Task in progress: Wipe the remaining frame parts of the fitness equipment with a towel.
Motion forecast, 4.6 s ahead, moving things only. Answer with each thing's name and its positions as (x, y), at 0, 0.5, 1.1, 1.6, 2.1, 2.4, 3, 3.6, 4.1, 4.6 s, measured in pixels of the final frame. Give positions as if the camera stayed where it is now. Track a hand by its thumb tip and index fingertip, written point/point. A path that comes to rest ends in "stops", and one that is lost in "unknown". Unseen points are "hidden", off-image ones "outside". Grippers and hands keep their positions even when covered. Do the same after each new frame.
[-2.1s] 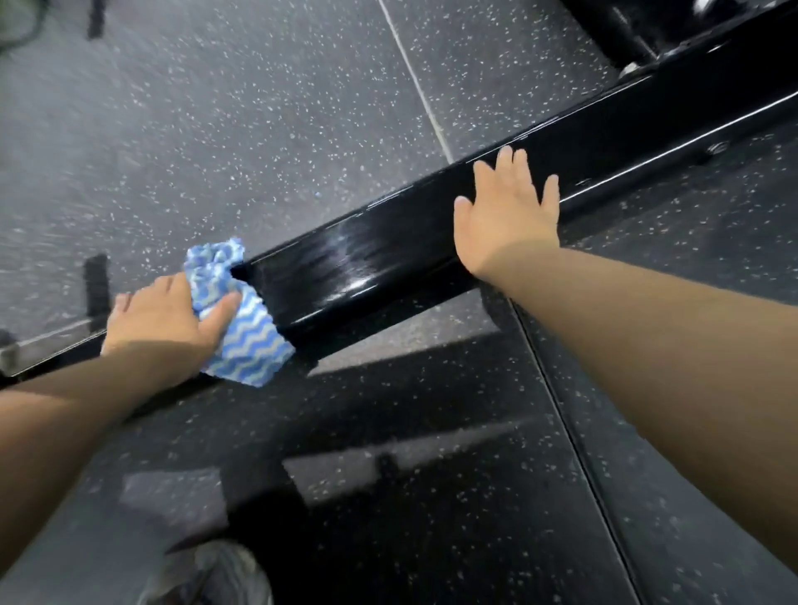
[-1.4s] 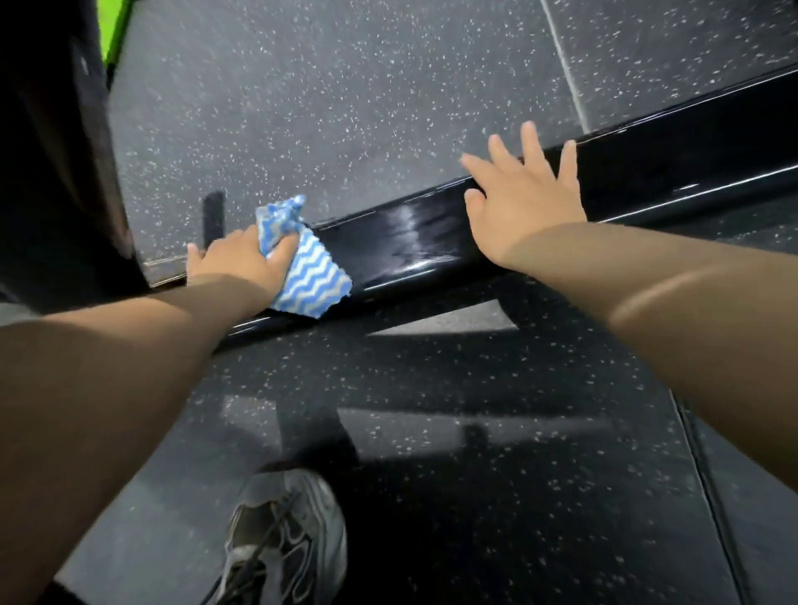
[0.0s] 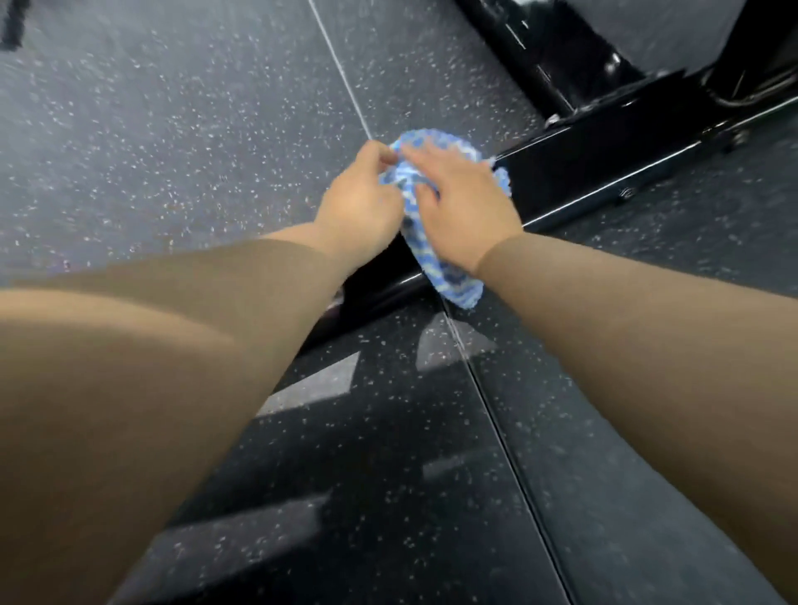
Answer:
blue and white zigzag towel: (426, 206) (410, 204) (521, 170) (530, 219) (574, 196) (579, 138) (554, 182) (480, 210) (534, 168) (568, 135)
left hand: (391, 188)/(399, 165) (326, 228)/(342, 221) (386, 194)/(394, 196) (424, 183)/(422, 186) (425, 186)/(431, 185) (421, 178)/(427, 178) (417, 184)/(431, 182) (414, 187)/(427, 188) (425, 178)/(431, 178) (534, 152)/(518, 147)
right hand: (423, 181)/(402, 160) (400, 236)/(387, 216) (519, 188)/(539, 154) (545, 221)/(550, 234) (554, 190)/(598, 173) (552, 138)/(553, 116) (519, 122)/(530, 145) (436, 176)/(432, 187) (521, 153)/(533, 114) (558, 151)/(548, 119)

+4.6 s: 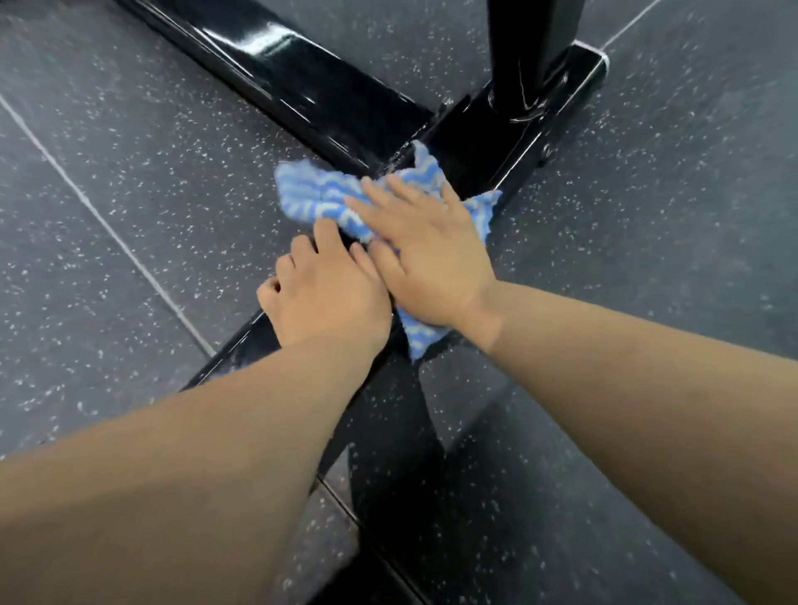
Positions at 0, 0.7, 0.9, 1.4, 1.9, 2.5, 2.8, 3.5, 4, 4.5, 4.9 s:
blue and white zigzag towel: (380, 212) (415, 221) (419, 219) (465, 149) (436, 186) (527, 130) (539, 116) (566, 107) (556, 94) (562, 104) (559, 121)
left hand: (350, 245)/(333, 238) (355, 243)/(331, 226) (354, 249)/(333, 230) (350, 239)/(335, 224) (351, 249)/(336, 232) (496, 190)/(479, 143) (498, 182)/(488, 140) (482, 134)/(467, 117) (485, 135)/(472, 123) (484, 140)/(470, 130) (486, 132)/(470, 120)
right hand: (376, 238)/(352, 198) (408, 257)/(406, 203) (431, 238)/(445, 185) (473, 148)/(472, 107) (438, 189)/(420, 143) (545, 120)/(574, 96) (565, 96)/(589, 69) (562, 47)/(539, 18) (600, 50)/(585, 58) (606, 44)/(589, 61) (597, 53)/(576, 40)

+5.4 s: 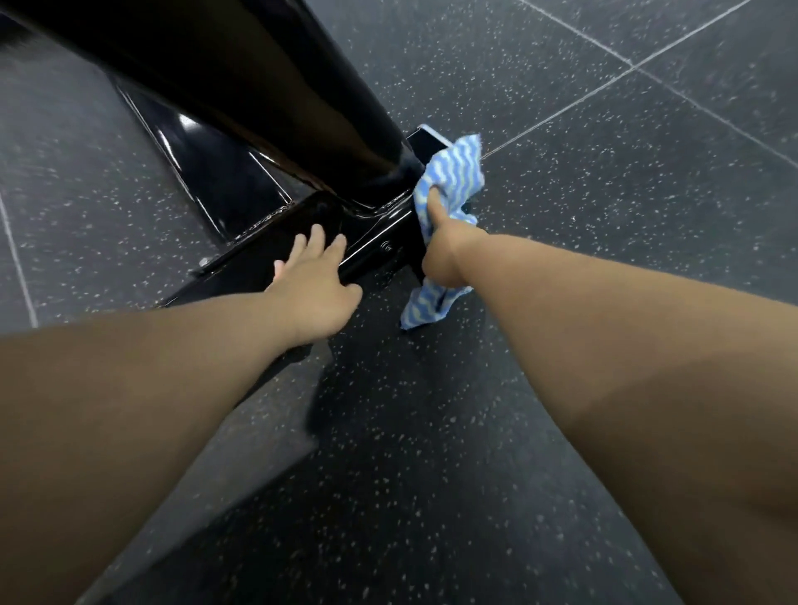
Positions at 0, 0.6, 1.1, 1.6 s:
blue and white zigzag towel: (446, 206) (344, 244) (352, 253) (263, 80)
left hand: (351, 285)/(338, 232) (269, 213)/(279, 186) (332, 234)/(331, 232) (200, 103)/(159, 94)
right hand: (420, 249)/(433, 210) (390, 220)/(393, 212) (372, 264)/(388, 218) (322, 64)/outside

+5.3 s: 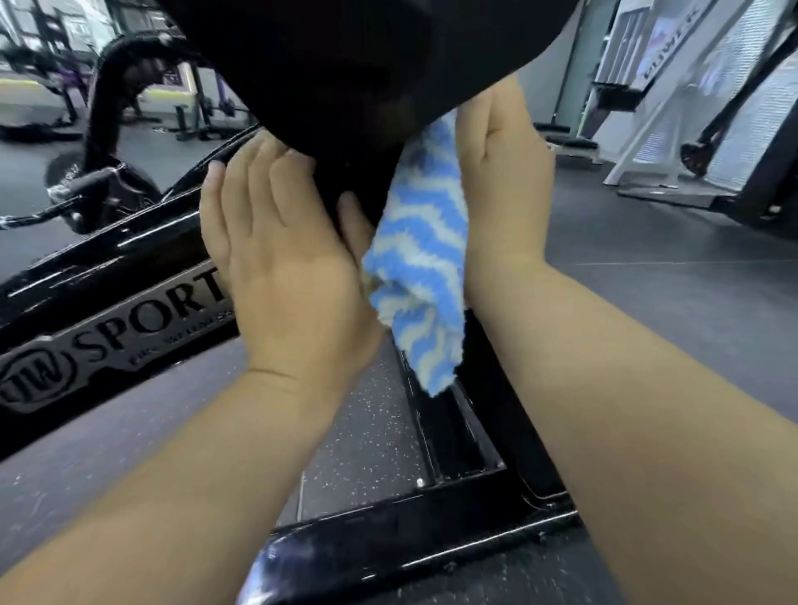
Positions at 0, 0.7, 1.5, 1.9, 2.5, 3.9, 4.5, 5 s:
blue and white zigzag towel: (421, 250) (445, 275) (374, 195) (404, 246) (527, 309) (496, 311) (524, 363) (542, 382)
left hand: (330, 197)/(293, 153) (360, 232)/(350, 159) (353, 320)/(364, 284) (447, 315)/(435, 279) (539, 255)/(504, 248) (492, 336)/(520, 260) (543, 382)/(499, 300) unknown
right hand: (471, 65)/(450, 110) (494, 136)/(471, 157) (474, 77)/(443, 112) (419, 77)/(467, 4) (551, 289)/(518, 307) (539, 336)/(525, 296) (561, 335)/(544, 320) unknown

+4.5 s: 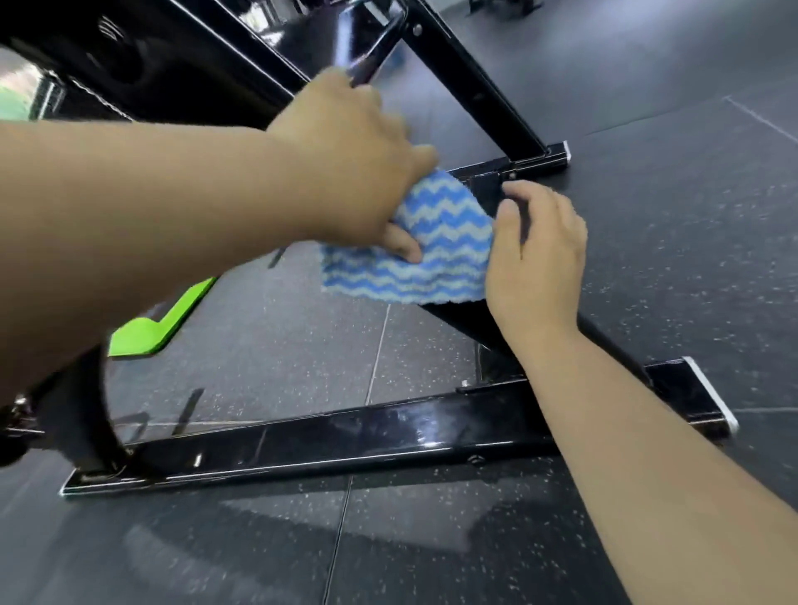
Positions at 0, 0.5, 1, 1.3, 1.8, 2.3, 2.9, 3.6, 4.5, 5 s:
blue and white zigzag towel: (424, 247) (476, 269) (522, 289) (458, 250) (448, 236) (412, 241) (372, 265) (463, 336) (499, 241) (504, 213)

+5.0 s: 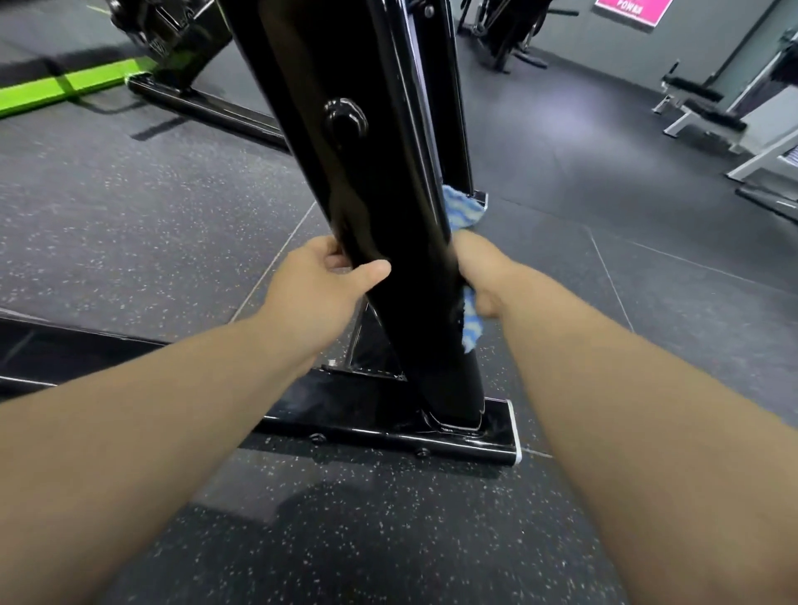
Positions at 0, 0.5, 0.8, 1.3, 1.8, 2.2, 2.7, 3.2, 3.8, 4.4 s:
blue and white zigzag towel: (464, 231) (460, 242) (427, 318) (412, 324) (408, 342) (458, 356) (496, 404) (489, 418) (482, 431) (451, 420)
left hand: (384, 258)/(370, 240) (380, 258)/(365, 242) (378, 259)/(365, 250) (385, 259)/(363, 247) (389, 277)/(378, 326) (434, 370)/(440, 369) (481, 430)/(523, 415) (492, 424)/(497, 398) (488, 412)/(479, 406) (444, 443)/(484, 445)
right hand: (435, 249)/(430, 258) (448, 251)/(427, 251) (452, 327)/(461, 279) (444, 330)/(449, 315) (423, 353)/(435, 329) (469, 368)/(490, 331) (489, 432)/(525, 400) (522, 459)/(539, 445) (541, 494)/(552, 476) (556, 485)/(562, 465)

